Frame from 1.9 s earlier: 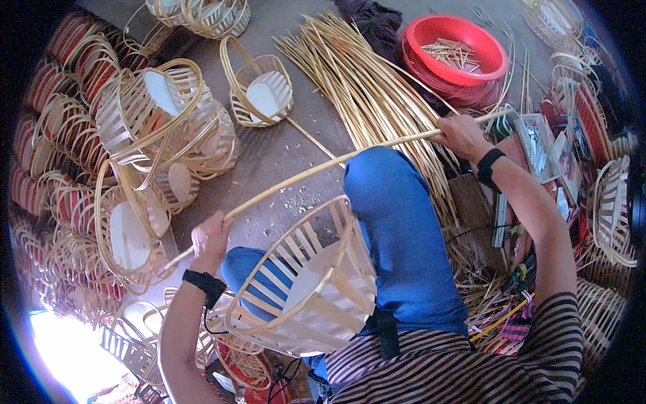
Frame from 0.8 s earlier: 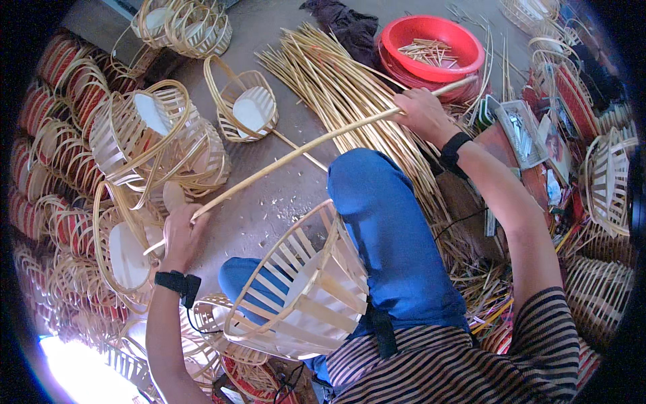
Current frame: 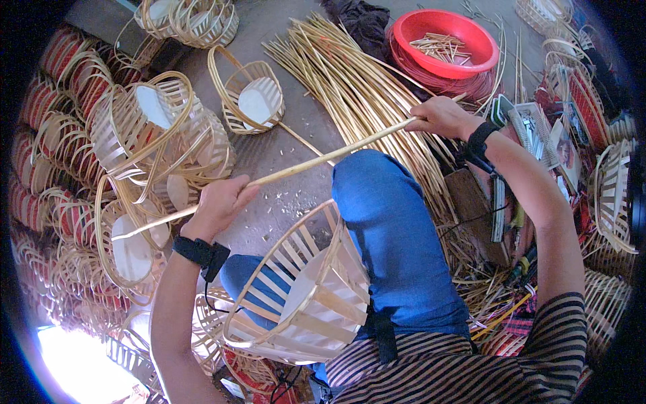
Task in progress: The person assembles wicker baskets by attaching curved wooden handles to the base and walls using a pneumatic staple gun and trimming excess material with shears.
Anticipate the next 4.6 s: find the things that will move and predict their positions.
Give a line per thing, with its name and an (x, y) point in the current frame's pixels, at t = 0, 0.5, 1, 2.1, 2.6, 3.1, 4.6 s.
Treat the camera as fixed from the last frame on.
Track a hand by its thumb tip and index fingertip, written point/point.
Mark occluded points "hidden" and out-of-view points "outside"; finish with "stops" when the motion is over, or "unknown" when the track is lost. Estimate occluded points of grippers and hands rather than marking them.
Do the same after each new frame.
oval slatted basket with white base: (301, 289) (301, 289) (301, 289) (301, 289) (317, 265) (318, 269) (325, 287)
long bamboo handle strip: (298, 168) (311, 174) (327, 160) (261, 137) (240, 143) (226, 157) (267, 168)
olive-yellow pneumatic staple gun with black grip: (522, 269) (522, 269) (522, 269) (522, 269) (522, 269) (522, 269) (544, 217)
left hand: (264, 179)/(249, 186) (271, 196)/(260, 205) (275, 188)/(265, 198) (302, 226)/(298, 212) (313, 187)/(293, 179) (336, 244)/(302, 182) (355, 249)/(320, 182)
right hand: (414, 123)/(430, 116) (410, 148)/(432, 147) (409, 157)/(430, 164) (409, 253)/(401, 255) (366, 281)/(366, 291) (369, 255)/(369, 261) (536, 220)/(541, 219)

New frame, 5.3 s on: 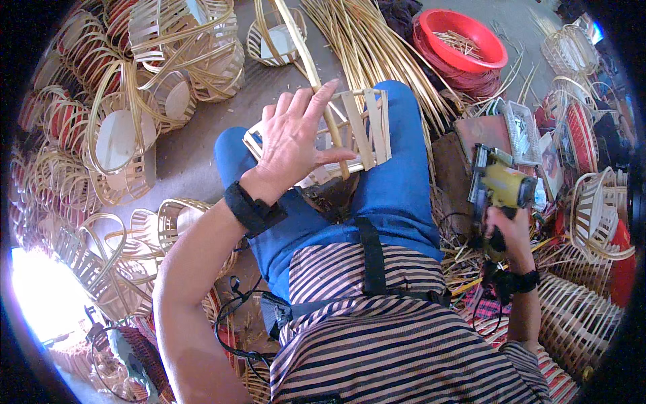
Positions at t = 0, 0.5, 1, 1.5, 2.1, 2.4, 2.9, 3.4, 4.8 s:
oval slatted basket with white base: (325, 138) (323, 139) (323, 137) (321, 137) (291, 106) (294, 113) (290, 122) (289, 121) (285, 112)
long bamboo handle strip: (303, 53) (307, 59) (312, 60) (294, 51) (211, 34) (229, 32) (232, 32) (243, 34) (185, 41)
olive-yellow pneumatic staple gun with black grip: (503, 192) (415, 200) (407, 199) (422, 201) (460, 155) (449, 136) (405, 117) (375, 113) (509, 207)
left hand: (352, 147)/(342, 74) (357, 145)/(343, 70) (359, 143)/(346, 68) (346, 138)/(311, 56) (302, 103)/(268, 75) (316, 110)/(270, 66) (321, 125)/(261, 64) (318, 128)/(268, 64) (238, 56)/(235, 68)
right hand: (496, 206)/(495, 196) (415, 221)/(409, 200) (411, 221)/(404, 200) (420, 220)/(416, 198) (447, 173)/(447, 151) (439, 152)/(434, 125) (409, 149)/(397, 121) (388, 146)/(372, 118) (495, 194)/(512, 183)

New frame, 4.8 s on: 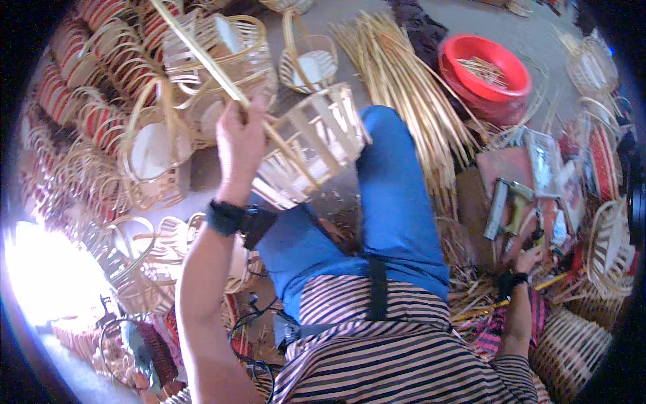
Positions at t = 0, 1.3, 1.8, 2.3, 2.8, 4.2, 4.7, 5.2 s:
oval slatted basket with white base: (306, 144) (346, 166) (344, 162) (324, 169) (328, 164) (355, 151) (372, 140) (359, 145)
long bamboo handle strip: (217, 76) (131, 158) (138, 147) (127, 129) (97, 112) (279, 49) (331, 9) outside
left hand: (264, 91)/(264, 101) (175, 164)/(207, 172) (167, 155)/(202, 149) (172, 148)/(208, 163) (180, 151)/(218, 170) (189, 148)/(204, 175) (184, 109)/(200, 111) outside
right hand: (521, 226)/(538, 214) (387, 220)/(386, 208) (389, 218)/(390, 208) (343, 54)/(307, 13) (115, 55)/(108, 21) (522, 28)/(531, 12) (509, 24)/(527, 24) outside

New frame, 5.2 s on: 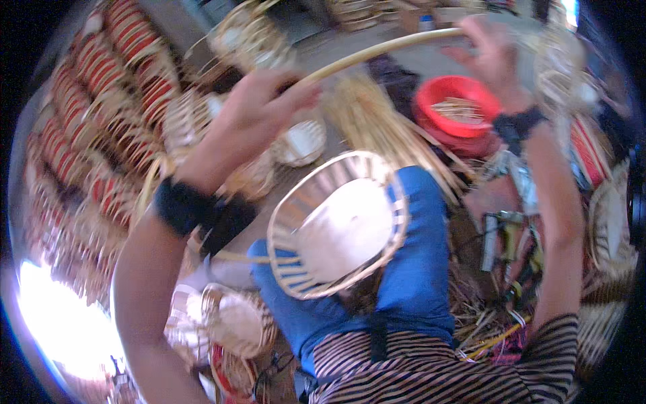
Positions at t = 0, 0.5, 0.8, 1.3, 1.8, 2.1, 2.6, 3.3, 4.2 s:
oval slatted basket with white base: (338, 224) (353, 239) (358, 232) (342, 225) (338, 228) (338, 229) (344, 229) (330, 237) (348, 269)
long bamboo handle strip: (293, 89) (265, 134) (276, 131) (259, 131) (247, 115) (159, 176) (127, 206) (285, 141) (300, 169)
left hand: (327, 76)/(314, 87) (405, 86)/(377, 38) (408, 63)/(391, 60) (385, 72)/(365, 72) (376, 55)/(353, 46) (288, 85)/(286, 48) (198, 212)/(193, 195) (308, 214)/(306, 210) (346, 206)/(342, 217)
right hand: (453, 40)/(469, 22) (470, 28)/(479, 18) (465, 36)/(480, 28) (431, 68)/(456, 78) (415, 80)/(418, 108) (419, 41)/(433, 41) (442, 138)/(447, 109) (452, 146)/(447, 147) (355, 255)/(367, 220)

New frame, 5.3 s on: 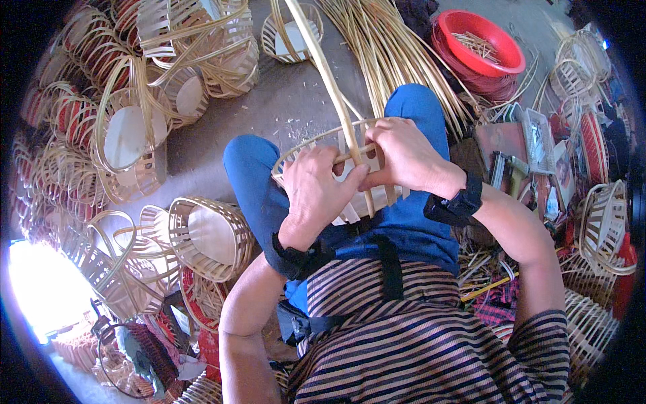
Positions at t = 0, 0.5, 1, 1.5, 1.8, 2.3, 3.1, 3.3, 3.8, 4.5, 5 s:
oval slatted basket with white base: (343, 177) (340, 173) (341, 172) (345, 172) (344, 173) (338, 173) (341, 172) (336, 172) (326, 165) (331, 103) (386, 56)
long bamboo handle strip: (325, 71) (318, 72) (315, 72) (318, 72) (316, 71) (308, 69) (312, 69) (302, 72) (245, 18) outside outside
left hand: (368, 163)/(343, 164) (359, 143)/(334, 138) (361, 147)/(328, 148) (361, 148)/(335, 151) (358, 148)/(334, 151) (357, 145)/(337, 139) (358, 144)/(341, 137) (353, 143)/(337, 137) (322, 161)/(308, 150) (262, 134)/(260, 101) (427, 113)/(426, 94)
right hand: (368, 177)/(382, 142) (375, 166)/(384, 98) (369, 180)/(389, 100) stops

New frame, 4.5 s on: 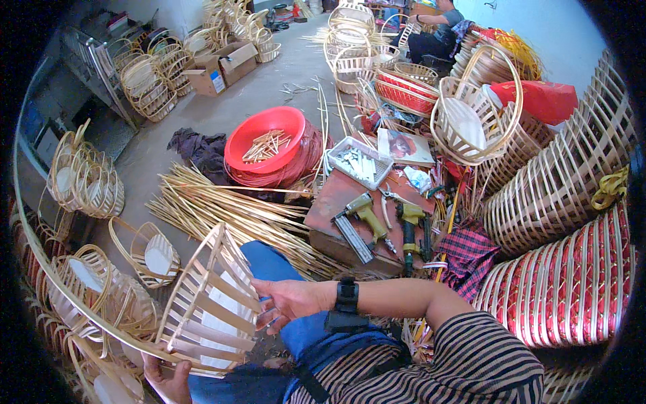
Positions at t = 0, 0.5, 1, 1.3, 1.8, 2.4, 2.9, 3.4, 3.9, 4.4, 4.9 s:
oval slatted basket with white base: (210, 301) (208, 243) (246, 225) (268, 214) (377, 73) (404, 71) (373, 47) (323, 111) stops
long bamboo handle strip: (45, 268) (173, 127) (354, 114) (364, 94) (426, 23) (360, 29) (331, 22) hidden hidden hidden hidden
left hand: (183, 358)/(165, 340) (249, 268)/(234, 261) (293, 262)/(286, 252) (268, 288)/(247, 263) (195, 330)/(181, 314) (191, 337)/(181, 325) (191, 353)/(183, 343) (194, 367)/(188, 360) (200, 372)/(195, 369) (206, 382)/(204, 382) (208, 392)/(207, 393)
right hand: (261, 274)/(249, 299) (273, 234)/(259, 262) (292, 268)/(281, 255) (314, 230)/(302, 227) (411, 70)/(402, 72) (417, 72)/(414, 78) (399, 81)/(421, 81) (379, 118)/(392, 113) (343, 172)/(347, 168) (321, 283)/(327, 278) (313, 273)/(309, 254)

